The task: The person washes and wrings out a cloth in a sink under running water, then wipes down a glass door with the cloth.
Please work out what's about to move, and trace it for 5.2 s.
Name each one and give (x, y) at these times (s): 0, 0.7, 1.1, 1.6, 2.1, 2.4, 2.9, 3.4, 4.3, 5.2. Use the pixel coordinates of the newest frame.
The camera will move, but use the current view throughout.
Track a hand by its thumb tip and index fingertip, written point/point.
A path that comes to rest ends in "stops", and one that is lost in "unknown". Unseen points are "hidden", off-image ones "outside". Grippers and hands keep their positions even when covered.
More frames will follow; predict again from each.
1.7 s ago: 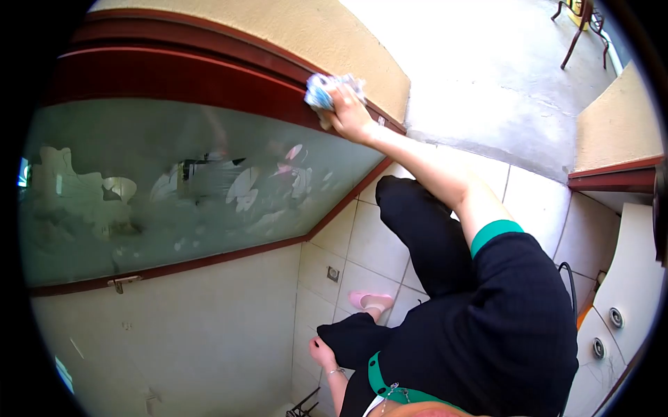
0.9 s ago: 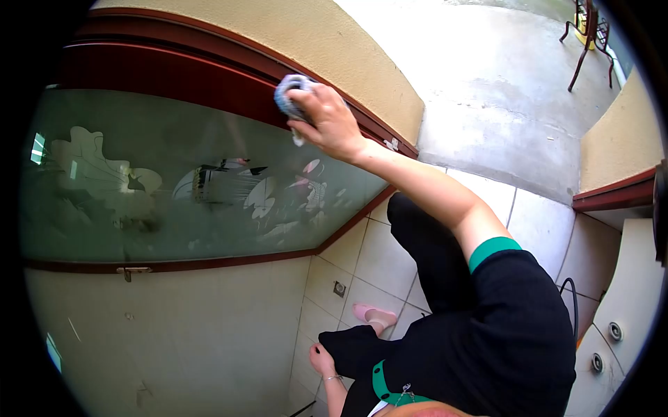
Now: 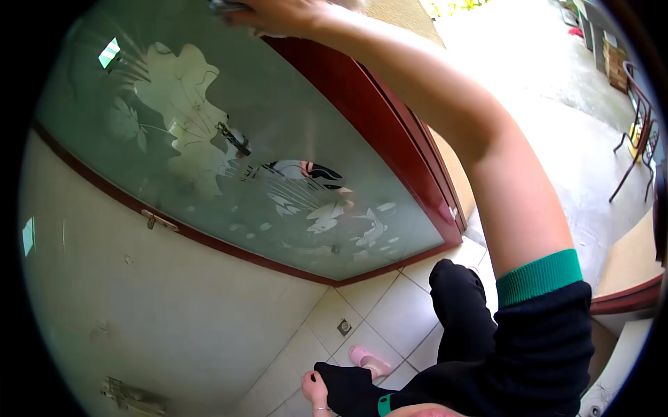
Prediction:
blue and white cloth: (230, 7) (403, 193) outside (247, 38) (355, 145) (391, 173) (427, 195) (445, 220) (429, 229) (267, 263)
left hand: (315, 372)/(314, 373) (314, 380)/(312, 379) (313, 375)/(312, 375) (314, 377)/(313, 378) (313, 381)/(313, 381) (312, 380)/(313, 380) (313, 380)/(314, 379) (312, 379)/(315, 379) (313, 378)/(313, 378) (359, 337)/(357, 328)
right hand: (239, 13)/outside (413, 195)/(402, 182) outside (259, 41)/(243, 4) (371, 137)/(368, 115) (398, 176)/(400, 157) (423, 201)/(433, 189) (437, 225)/(453, 214) (434, 218)/(430, 220) (245, 252)/(250, 239)

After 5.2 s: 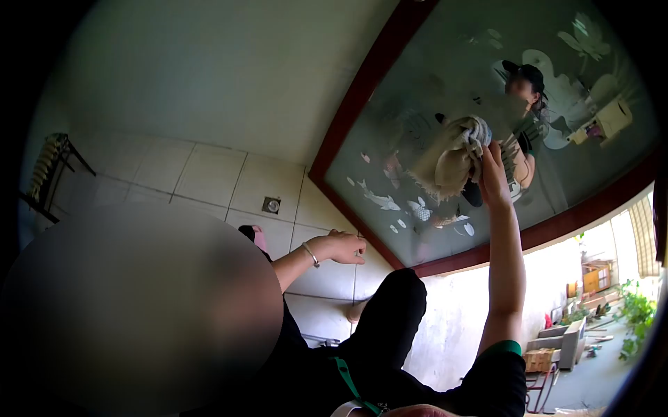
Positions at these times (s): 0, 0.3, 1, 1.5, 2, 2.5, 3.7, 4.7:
blue and white cloth: (457, 154) (414, 81) (364, 82) (342, 190) (322, 249) (328, 260) (325, 269) (322, 265)
left hand: (361, 262)/(358, 251) (337, 269)/(337, 264) (336, 283)/(334, 280) (355, 283)/(355, 277) (353, 297)/(361, 285) (352, 303)/(359, 292) (352, 306)/(356, 296) (350, 307)/(352, 297)
right hand: (484, 140)/(479, 134) (422, 64)/(438, 53) (364, 79)/(372, 65) (341, 173)/(338, 164) (336, 243)/(332, 232) (339, 262)/(335, 253) (336, 272)/(331, 264) (334, 269)/(329, 259)

